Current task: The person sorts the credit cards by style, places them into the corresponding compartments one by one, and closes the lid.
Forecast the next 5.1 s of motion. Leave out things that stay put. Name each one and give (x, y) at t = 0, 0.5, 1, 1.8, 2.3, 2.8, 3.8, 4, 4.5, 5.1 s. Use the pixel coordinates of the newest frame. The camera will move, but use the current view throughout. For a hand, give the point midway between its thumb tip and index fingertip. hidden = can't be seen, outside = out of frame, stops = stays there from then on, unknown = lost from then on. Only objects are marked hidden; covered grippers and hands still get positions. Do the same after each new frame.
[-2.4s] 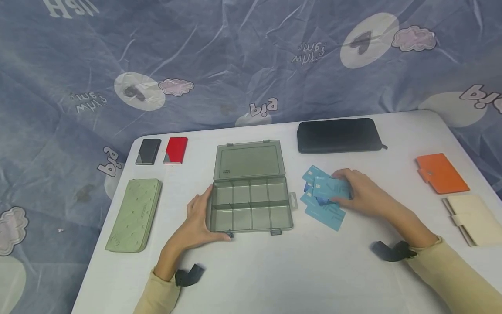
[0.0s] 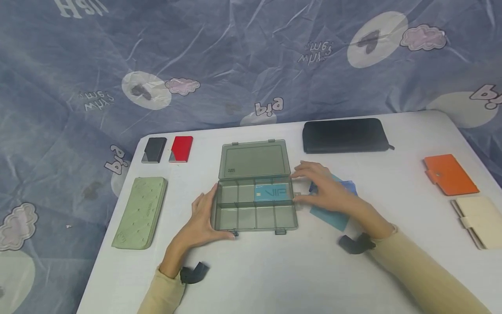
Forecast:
dark blue VIP card: (346, 187) (340, 191) (340, 189) (328, 183) (304, 190) (272, 208) (276, 217) stops
right hand: (299, 190) (348, 193) (352, 190) (340, 185) (317, 191) (282, 210) (297, 211) (316, 205) (353, 193) (350, 193)

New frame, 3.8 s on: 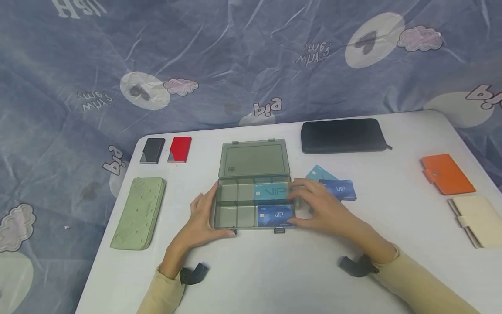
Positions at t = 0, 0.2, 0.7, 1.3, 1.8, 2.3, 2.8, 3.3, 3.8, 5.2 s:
dark blue VIP card: (338, 189) (338, 189) (338, 189) (337, 190) (339, 188) (326, 186) (277, 208) (273, 211) (275, 213) (275, 217)
right hand: (295, 211) (314, 205) (351, 193) (348, 192) (351, 189) (339, 189) (289, 208) (284, 212) (287, 212) (351, 191)

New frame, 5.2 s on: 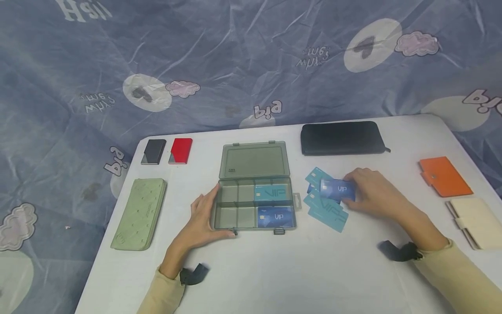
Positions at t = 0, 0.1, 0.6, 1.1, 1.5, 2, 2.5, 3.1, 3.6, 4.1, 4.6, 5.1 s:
dark blue VIP card: (337, 189) (336, 188) (338, 190) (319, 192) (277, 209) (276, 212) (276, 217) stops
right hand: (350, 192) (350, 192) (349, 193) (327, 195) (286, 210) (284, 214) (313, 193) (334, 186) stops

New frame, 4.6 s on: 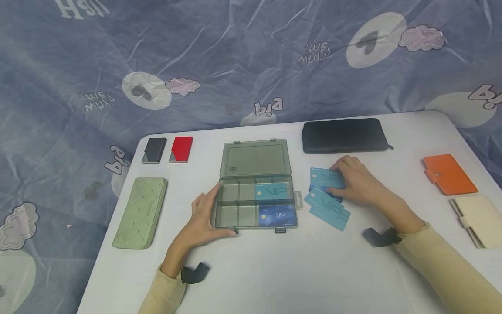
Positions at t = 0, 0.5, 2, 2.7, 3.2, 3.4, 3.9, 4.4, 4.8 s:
teal VIP card: (327, 178) (327, 177) (328, 176) (331, 176) (335, 176) (335, 176) (337, 178) (337, 175) (338, 171)
right hand: (335, 181) (337, 181) (337, 179) (340, 179) (342, 178) (342, 179) (344, 180) (346, 175) (343, 172)

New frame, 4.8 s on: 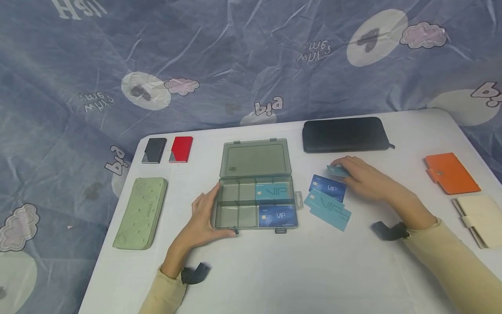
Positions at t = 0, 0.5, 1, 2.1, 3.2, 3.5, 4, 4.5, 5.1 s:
teal VIP card: (339, 171) (334, 174) (281, 185) (274, 191) stops
teal VIP card: (328, 205) (328, 205) (328, 205) (328, 205) (324, 196) (323, 195) (322, 193) (322, 187) (274, 182)
right hand: (343, 172) (334, 174) (280, 188) (330, 202) (335, 196) (336, 197) (334, 196) (335, 190) (288, 183)

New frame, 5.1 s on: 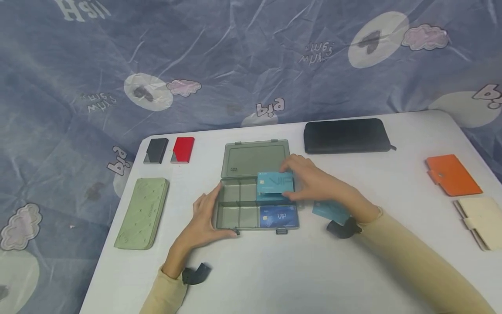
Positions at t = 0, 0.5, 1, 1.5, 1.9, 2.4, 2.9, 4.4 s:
dark blue VIP card: (328, 183) (328, 183) (328, 183) (330, 185) (330, 185) (330, 186) (333, 185) (274, 210)
right hand: (289, 184) (293, 191) (337, 191) (343, 190) (343, 191) (341, 190) (341, 187) (277, 213)

